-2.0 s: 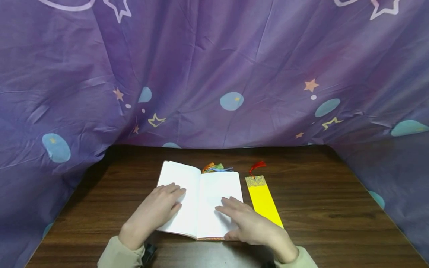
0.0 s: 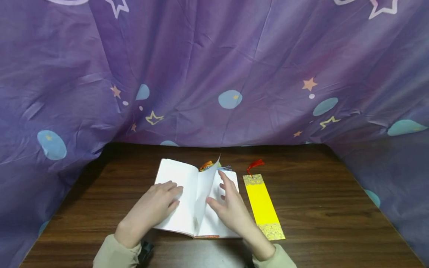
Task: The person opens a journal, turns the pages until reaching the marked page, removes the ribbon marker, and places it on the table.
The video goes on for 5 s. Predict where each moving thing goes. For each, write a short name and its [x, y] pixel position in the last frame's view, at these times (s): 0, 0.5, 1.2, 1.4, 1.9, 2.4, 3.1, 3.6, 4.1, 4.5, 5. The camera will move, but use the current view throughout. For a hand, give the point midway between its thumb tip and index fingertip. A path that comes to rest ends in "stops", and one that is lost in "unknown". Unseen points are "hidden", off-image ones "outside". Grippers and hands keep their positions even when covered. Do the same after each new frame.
left hand: [188, 194] [185, 190] [190, 184] [195, 187] [193, 195] [190, 196] [191, 196] [190, 194] [186, 190] [183, 184] [187, 182]
right hand: [219, 182] [198, 193] [192, 204] [191, 206] [195, 215] [222, 217] [229, 220] [228, 207] [212, 182] [195, 196] [182, 213]

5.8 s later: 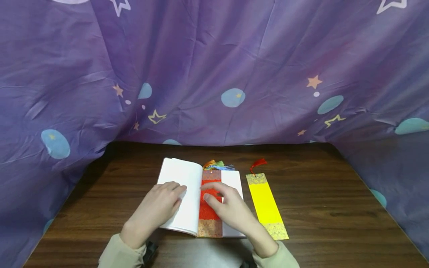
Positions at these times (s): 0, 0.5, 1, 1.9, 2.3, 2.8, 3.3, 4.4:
red bookmark with orange tassel: [210, 204] [211, 203] [210, 204] [209, 203] [215, 191] [237, 176] [267, 166] [290, 201]
right hand: [209, 191] [227, 181] [230, 182] [222, 193] [230, 185] [253, 170] [281, 162] [300, 196]

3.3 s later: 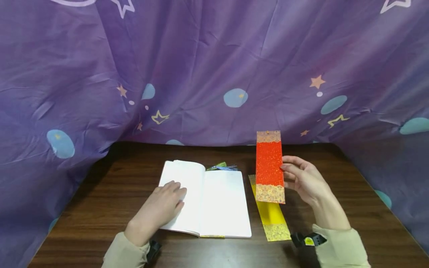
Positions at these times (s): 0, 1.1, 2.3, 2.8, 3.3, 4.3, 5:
red bookmark with orange tassel: [269, 166] [293, 202] stops
right hand: [284, 162] [303, 197] [287, 184] [260, 183] [237, 206] [236, 218] [218, 183]

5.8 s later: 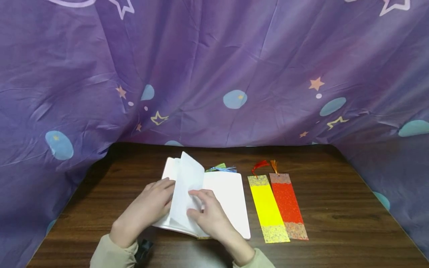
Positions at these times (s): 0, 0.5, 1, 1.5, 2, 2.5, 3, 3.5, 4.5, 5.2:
left hand: [185, 191] [179, 181] [195, 193] [195, 200] [194, 200] [195, 200] [195, 200] [196, 199] [187, 192] [187, 183]
right hand: [195, 199] [192, 207] [190, 214] [195, 223] [222, 221] [231, 221] [235, 214] [227, 189] [200, 196] [192, 207]

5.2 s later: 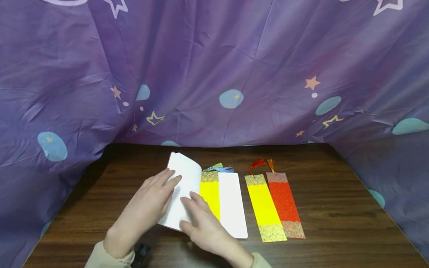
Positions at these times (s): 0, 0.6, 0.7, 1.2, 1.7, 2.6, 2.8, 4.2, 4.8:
yellow bookmark with green tassel: [210, 202] [210, 202] [210, 202] [210, 202] [210, 202] [208, 204] [207, 203] [233, 189] [274, 178]
left hand: [184, 184] [193, 195] stops
right hand: [189, 208] [185, 222] [186, 223] [203, 199] [224, 179] [225, 184] [222, 190] [247, 179] [286, 168]

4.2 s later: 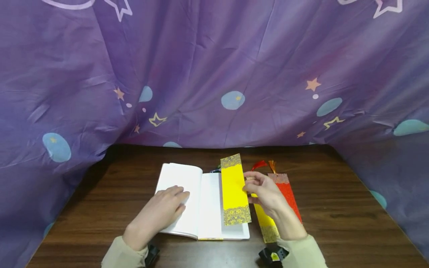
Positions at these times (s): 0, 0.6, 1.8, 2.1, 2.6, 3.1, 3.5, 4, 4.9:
yellow bookmark with green tassel: [235, 189] [275, 179] [314, 198] [313, 202] [309, 205] stops
right hand: [248, 180] [288, 169] [325, 189] [323, 195] [322, 198] [315, 197] [292, 193] [249, 202] [230, 224]

